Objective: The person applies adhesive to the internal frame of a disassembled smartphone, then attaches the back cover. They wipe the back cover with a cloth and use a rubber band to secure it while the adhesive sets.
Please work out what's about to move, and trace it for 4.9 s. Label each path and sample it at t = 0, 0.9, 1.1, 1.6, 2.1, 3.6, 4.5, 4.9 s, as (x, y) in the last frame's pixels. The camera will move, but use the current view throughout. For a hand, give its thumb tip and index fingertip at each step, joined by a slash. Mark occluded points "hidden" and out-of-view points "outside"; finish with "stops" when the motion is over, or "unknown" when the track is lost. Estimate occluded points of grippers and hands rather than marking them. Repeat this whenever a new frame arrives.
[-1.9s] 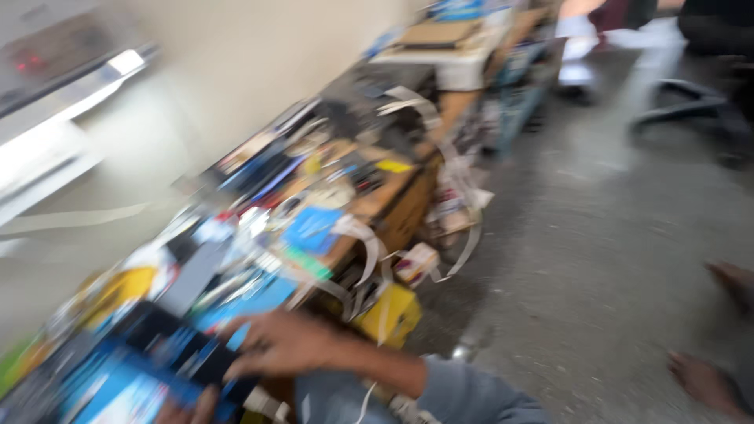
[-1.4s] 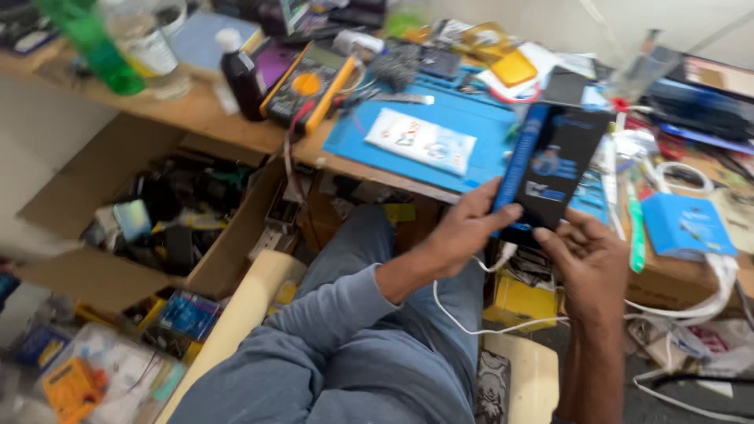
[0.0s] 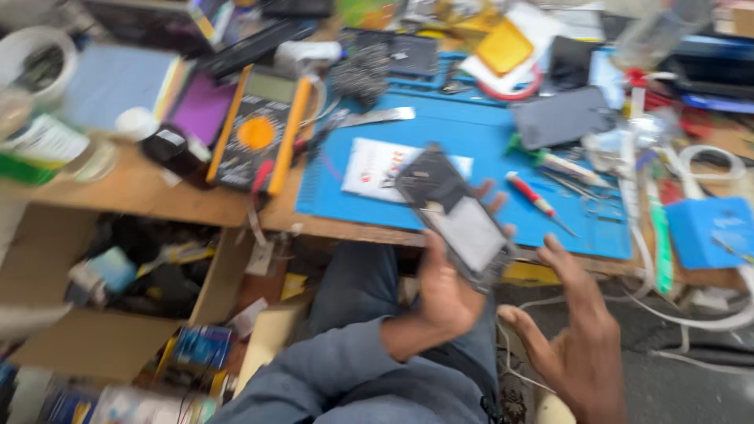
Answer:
opened smartphone: (455, 218) (437, 171) (434, 167) (425, 174) (432, 174) (447, 181) stops
gray phone back cover: (562, 117) (562, 117) (562, 117) (562, 117) (548, 108) (380, 292) (406, 212) (396, 186)
small white wiping cloth: hidden hidden hidden hidden hidden hidden (509, 146) (367, 180)
red and white screwdriver: (534, 198) hidden hidden (523, 176) (526, 191) stops
left hand: (423, 231)/(465, 182) (398, 208)/(379, 125) (398, 205)/(388, 125) (382, 202)/(384, 136) (386, 204)/(383, 127) (368, 190)/(399, 169) (337, 144)/(392, 114) (333, 138)/(388, 97)
right hand: (509, 314)/(552, 260) (466, 209)/(459, 146) (461, 200)/(449, 130) (534, 200)/(541, 172) (555, 130)/(545, 104) (356, 225)/(390, 137) (524, 187)/(508, 163) (337, 273)/(366, 178)

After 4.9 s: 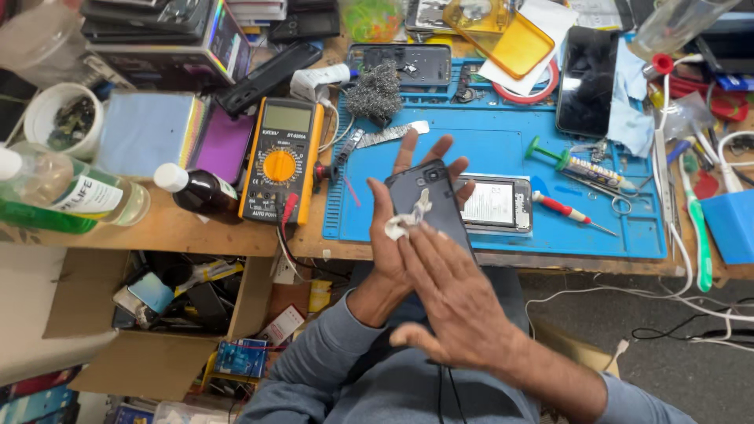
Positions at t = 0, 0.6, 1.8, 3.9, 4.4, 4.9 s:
gray phone back cover: (430, 210) (414, 191) (599, 106) (595, 115) stops
small white wiping cloth: (408, 218) (448, 219) hidden hidden hidden hidden
left hand: (369, 177)/(419, 127) (376, 152)/(395, 123) (261, 228)/(235, 195) unknown
right hand: (386, 316)/(406, 215) (467, 234)/(454, 223) (580, 153)/(583, 132) unknown

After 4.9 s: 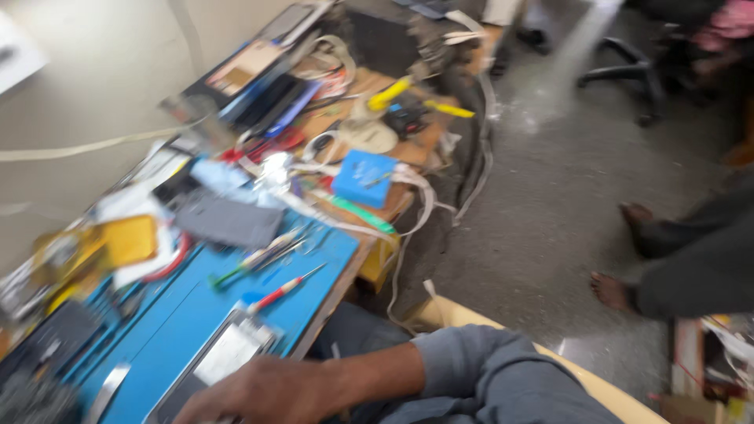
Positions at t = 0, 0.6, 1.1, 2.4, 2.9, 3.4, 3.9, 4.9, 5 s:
opened smartphone: (220, 359) (220, 359) (220, 359) (213, 374) (215, 374) (217, 371) (216, 370) (218, 365) (219, 362)
white adhesive tube: hidden outside (260, 300) (125, 409) (128, 409) (126, 404) (132, 399) (146, 377) (148, 373)
right hand: outside/(196, 421) outside/(284, 421) (293, 279)/(295, 273) (171, 370)/(165, 355) (174, 370)/(168, 356) (172, 366)/(169, 354) (176, 362)/(173, 350) (189, 342)/(187, 333) (191, 340)/(189, 330)

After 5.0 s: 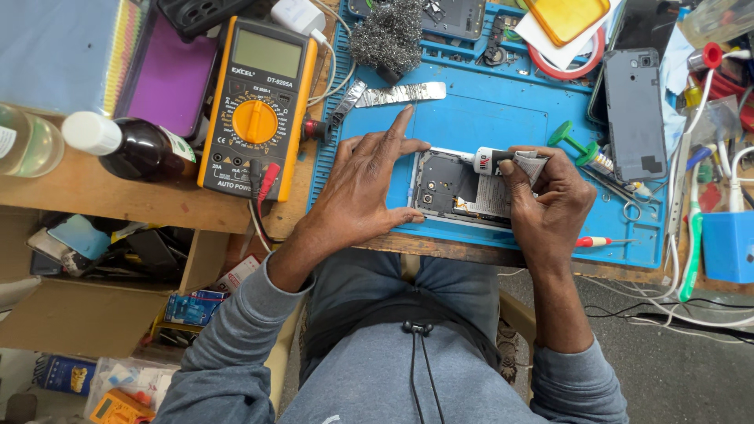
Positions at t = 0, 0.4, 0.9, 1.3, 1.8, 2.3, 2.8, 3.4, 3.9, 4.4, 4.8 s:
white adhesive tube: (507, 163) (516, 165) (531, 170) (548, 175) (558, 177) (571, 179) (586, 183) (593, 194) (581, 217) (576, 232) (573, 244)
left hand: (421, 225)/(405, 106) (421, 225)/(405, 107) (421, 226)/(407, 106) (420, 228)/(407, 107) (419, 227)/(406, 109) (418, 227)/(407, 108) (416, 224)/(409, 109) (413, 223)/(412, 109) (410, 223)/(411, 117) stops
right hand: (504, 162)/(515, 155) (512, 165)/(524, 157) (528, 170)/(539, 162) (545, 172)/(557, 167) (553, 175)/(568, 170) (564, 178)/(580, 172) (580, 181)/(596, 174) (587, 191)/(603, 183) (575, 220)/(594, 209) (572, 236)/(588, 227) (570, 248)/(586, 240)

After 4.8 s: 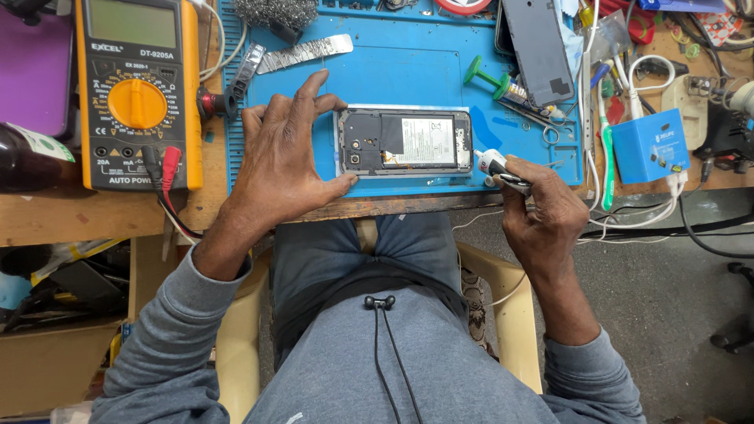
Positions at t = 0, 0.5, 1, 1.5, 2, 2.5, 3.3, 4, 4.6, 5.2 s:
opened smartphone: (405, 140) (405, 141) (404, 140) (391, 135) (387, 129) (392, 127) (395, 128) (394, 130) stops
white adhesive tube: (503, 171) (502, 186) (491, 182) (392, 118) (378, 114) (373, 122) (374, 131) (377, 143) (373, 157) (374, 172)
left hand: (348, 184)/(321, 73) (347, 182)/(321, 73) (354, 184)/(321, 73) (356, 182)/(310, 60) (354, 176)/(305, 58) (355, 177)/(307, 60) (355, 179)/(308, 62) stops
right hand: (502, 176)/(512, 163) (499, 190)/(509, 178) (490, 190)/(502, 174) (390, 122)/(401, 105) (378, 119)/(386, 104) (376, 129)/(380, 110) (378, 141)/(382, 121) (380, 150)/(383, 134) (377, 164)/(381, 151) (380, 179)/(384, 166)

